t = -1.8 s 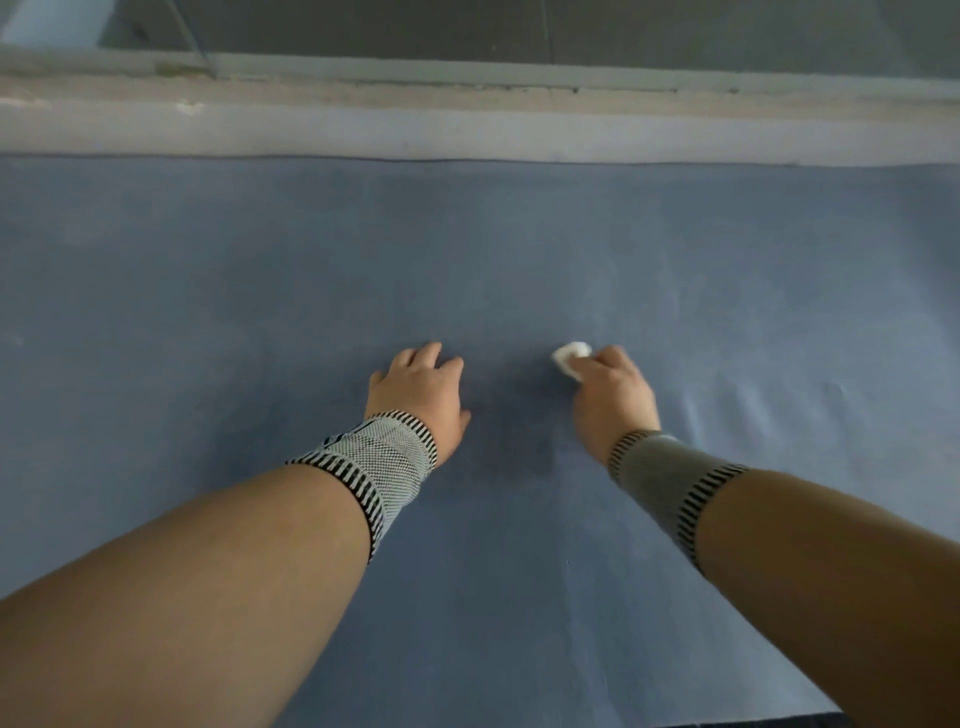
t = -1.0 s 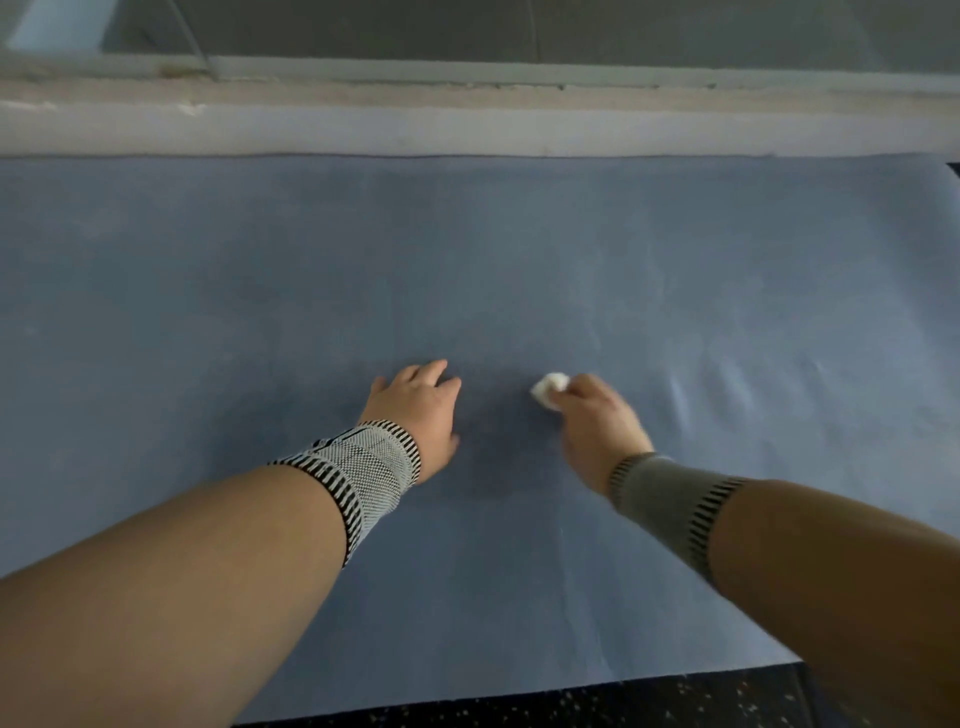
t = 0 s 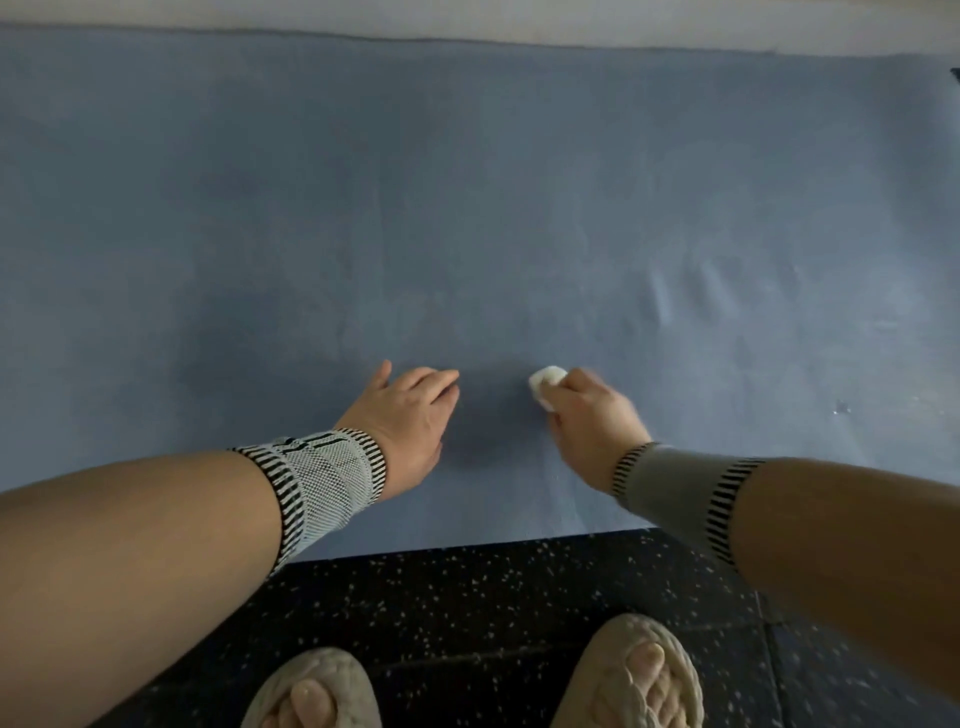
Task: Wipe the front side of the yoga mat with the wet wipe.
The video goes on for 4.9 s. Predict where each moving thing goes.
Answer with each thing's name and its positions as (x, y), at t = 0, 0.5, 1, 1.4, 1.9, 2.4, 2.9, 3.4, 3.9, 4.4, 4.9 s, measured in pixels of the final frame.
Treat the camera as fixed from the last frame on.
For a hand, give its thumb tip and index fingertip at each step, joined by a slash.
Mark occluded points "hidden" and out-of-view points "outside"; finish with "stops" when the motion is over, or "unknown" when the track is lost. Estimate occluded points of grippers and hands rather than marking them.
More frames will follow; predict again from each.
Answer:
crumpled white wet wipe: (547, 386) (482, 440) (526, 508) (518, 534) (473, 532) (479, 518) (426, 520) (394, 404) (352, 445) (364, 514) (394, 401)
left hand: (445, 434)/(458, 377) (453, 478)/(478, 420) (431, 507)/(471, 462) (414, 511)/(454, 453) (339, 513)/(374, 444) (323, 508)/(349, 434) (338, 499)/(361, 420) (309, 471)/(336, 413) (299, 435)/(318, 373) (310, 392)/(320, 363) (333, 370)/(317, 309)
right hand: (555, 405)/(544, 386) (494, 461)/(466, 438) (560, 515)/(526, 508) (546, 535)/(517, 538) (497, 535)/(473, 537) (499, 510)/(471, 519) (450, 514)/(424, 521) (414, 407)/(396, 408) (379, 444)/(366, 447) (401, 501)/(375, 513) (416, 396)/(399, 415)

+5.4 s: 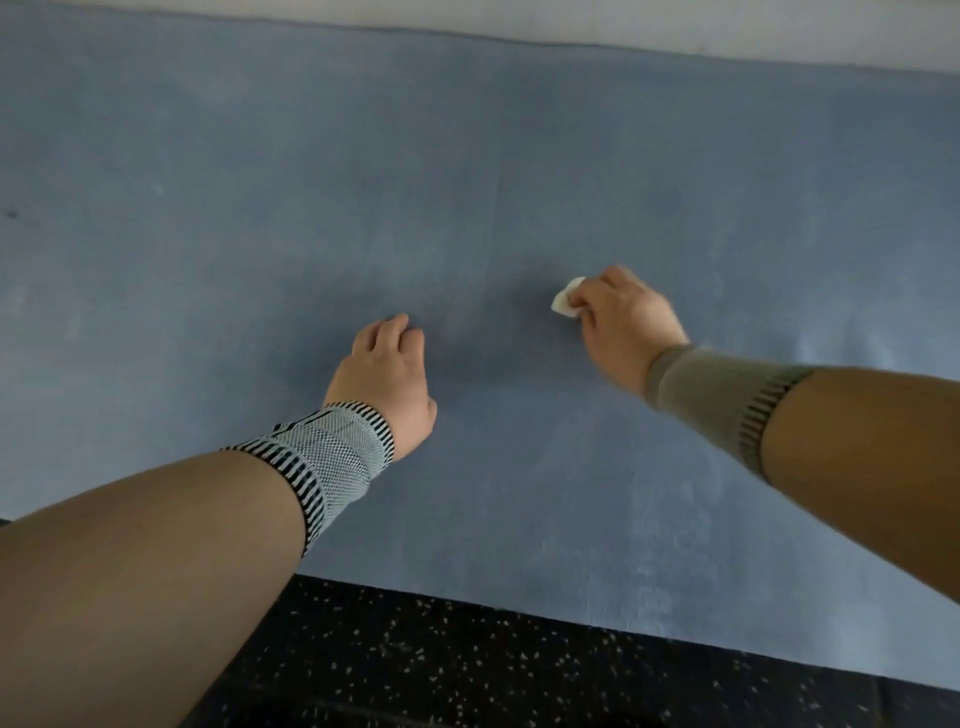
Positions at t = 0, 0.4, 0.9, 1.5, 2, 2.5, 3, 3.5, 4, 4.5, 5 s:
crumpled white wet wipe: (570, 297) (591, 285) (475, 328) (586, 248) (566, 236) (452, 287) (498, 219) (586, 159) (484, 168) (569, 104) (562, 70)
left hand: (428, 390)/(413, 326) (428, 381)/(423, 309) (429, 373)/(426, 317) (447, 347)/(435, 291) (434, 332)/(437, 304) (423, 308)/(439, 258) (418, 261)/(429, 223) (444, 244)/(439, 203) (446, 215)/(430, 157) (443, 206)/(440, 157) (442, 206)/(439, 157)
right hand: (591, 310)/(567, 301) (612, 294)/(590, 282) (494, 340)/(479, 338) (587, 270)/(570, 267) (556, 263)/(555, 255) (457, 310)/(463, 309) (503, 241)/(498, 232) (599, 177)/(594, 159) (497, 182)/(485, 171) (577, 121)/(572, 101) (569, 90)/(566, 78)

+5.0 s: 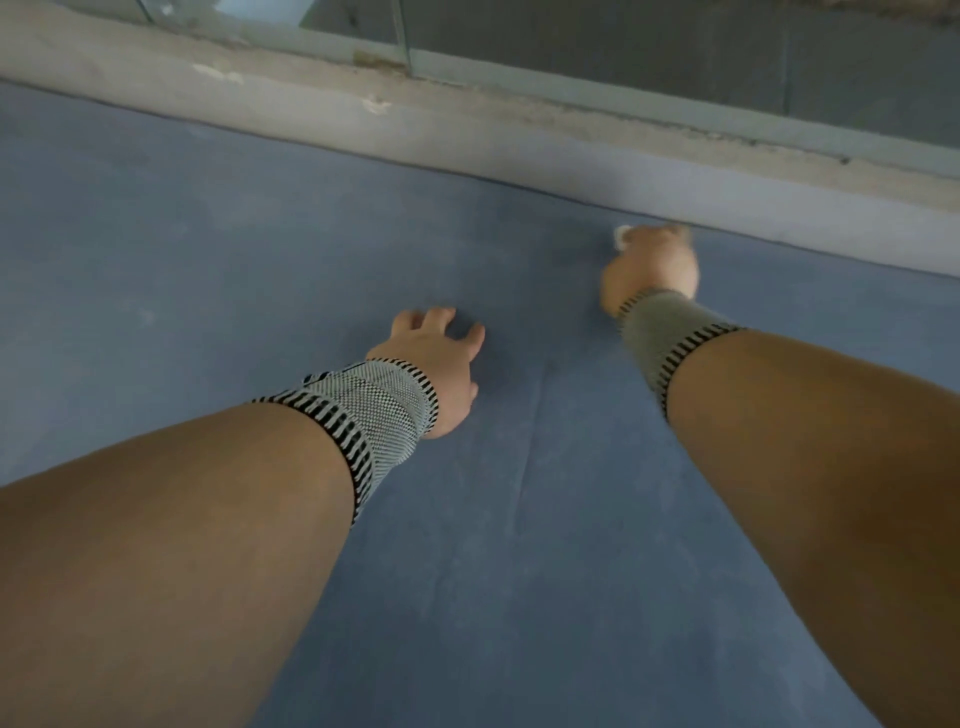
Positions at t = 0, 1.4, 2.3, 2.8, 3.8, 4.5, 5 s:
crumpled white wet wipe: (624, 237) (562, 244) (540, 202) (459, 206) (525, 229) (513, 269) (535, 259)
left hand: (474, 378)/(477, 318) (466, 369)/(421, 279) (484, 383)/(417, 281) (483, 385)/(417, 283) (481, 381)/(417, 278) (496, 428)/(395, 328) (497, 433)/(395, 331)
right hand: (632, 261)/(627, 243) (563, 273)/(565, 248) (558, 214)/(540, 206) (476, 223)/(457, 216) (547, 238)/(526, 229) (515, 291)/(519, 290) (543, 277)/(523, 273)

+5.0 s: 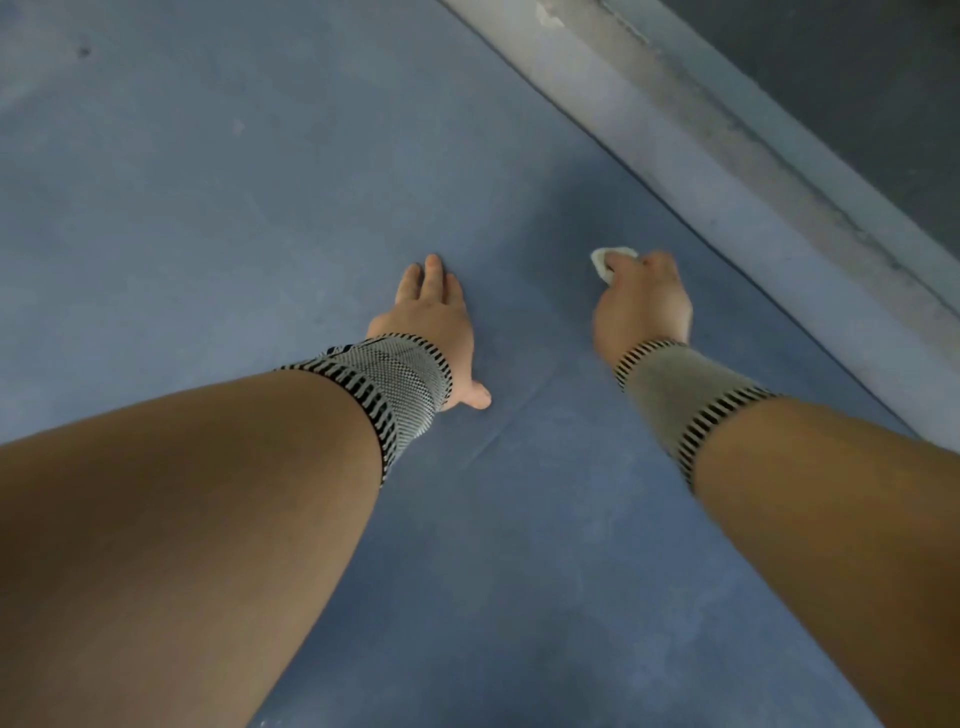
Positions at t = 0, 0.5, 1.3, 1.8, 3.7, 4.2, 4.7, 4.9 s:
crumpled white wet wipe: (610, 263) (535, 307) (453, 351) (455, 379) hidden (341, 479) (435, 455) (315, 496)
left hand: (484, 401)/(445, 262) (484, 400)/(445, 262) (405, 473)/(371, 335) (403, 472)/(368, 337) (269, 594)/(254, 475) (258, 599)/(252, 483) stops
right hand: (607, 285)/(592, 270) (550, 331)/(534, 308) (461, 380)/(443, 357) (482, 398)/(453, 381) unknown

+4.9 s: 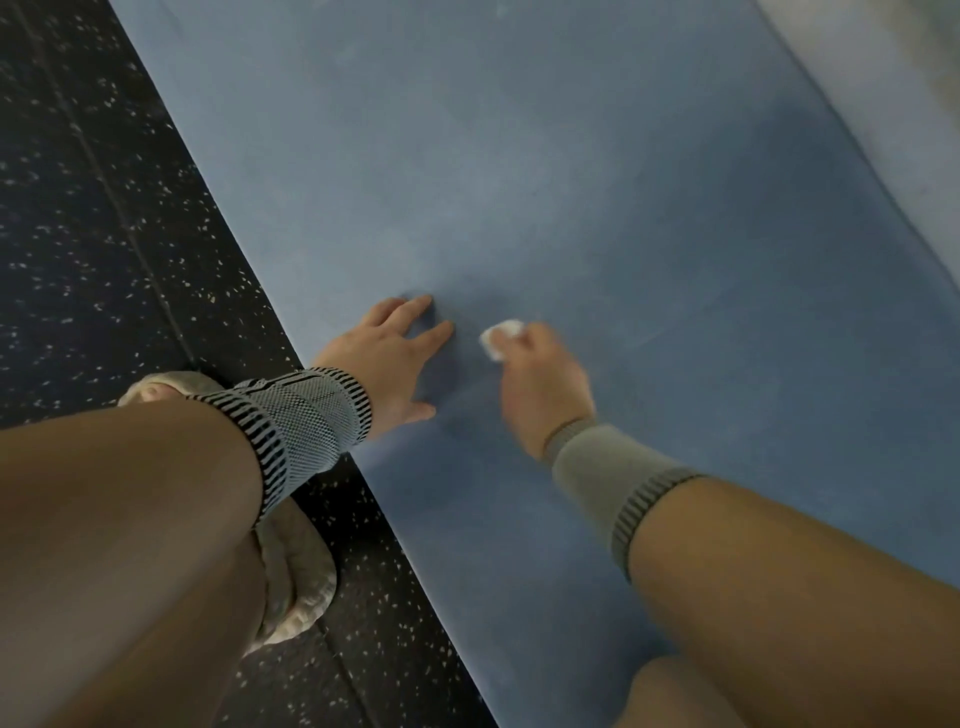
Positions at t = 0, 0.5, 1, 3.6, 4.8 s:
crumpled white wet wipe: (501, 338) (454, 333) (461, 379) (423, 294) (426, 266)
left hand: (439, 406)/(451, 311) (419, 382)/(424, 311) (327, 352)/(337, 315) (288, 341)/(297, 341) (259, 288)/(280, 306)
right hand: (504, 360)/(492, 335) (474, 360)/(448, 339) (491, 389)/(461, 368) (428, 320)/(422, 309) (438, 288)/(427, 267)

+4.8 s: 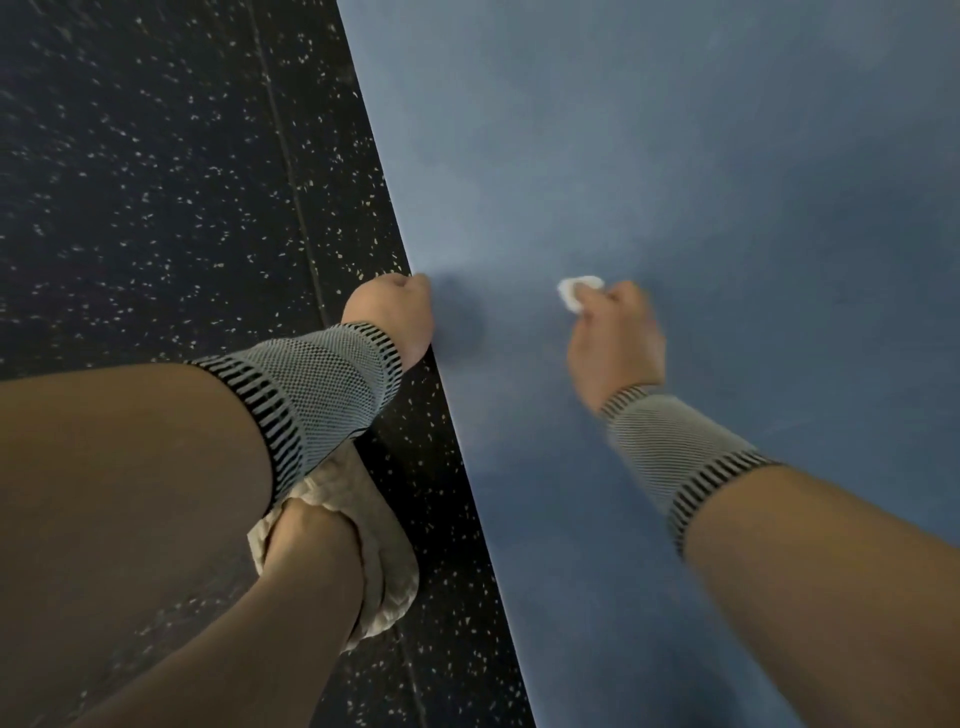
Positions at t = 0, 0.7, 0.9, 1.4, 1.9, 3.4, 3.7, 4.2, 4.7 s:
crumpled white wet wipe: (579, 291) (437, 282) (612, 262) (622, 247) (640, 249) (814, 267) (724, 233) (802, 230) (751, 304)
left hand: (415, 277)/(423, 298) (414, 253)/(422, 295) (426, 242)/(427, 278) (409, 236)/(416, 274) (521, 309)/(531, 254) (587, 309)/(625, 276) (598, 296)/(631, 247) (638, 300)/(669, 245) (690, 313)/(715, 254)
right hand: (588, 317)/(576, 291) (420, 289)/(418, 312) (618, 293)/(609, 268) (611, 269)/(603, 265) (619, 265)/(616, 264) (813, 293)/(802, 273) (726, 258)/(711, 247) (778, 239)/(772, 240) (736, 331)/(725, 332)

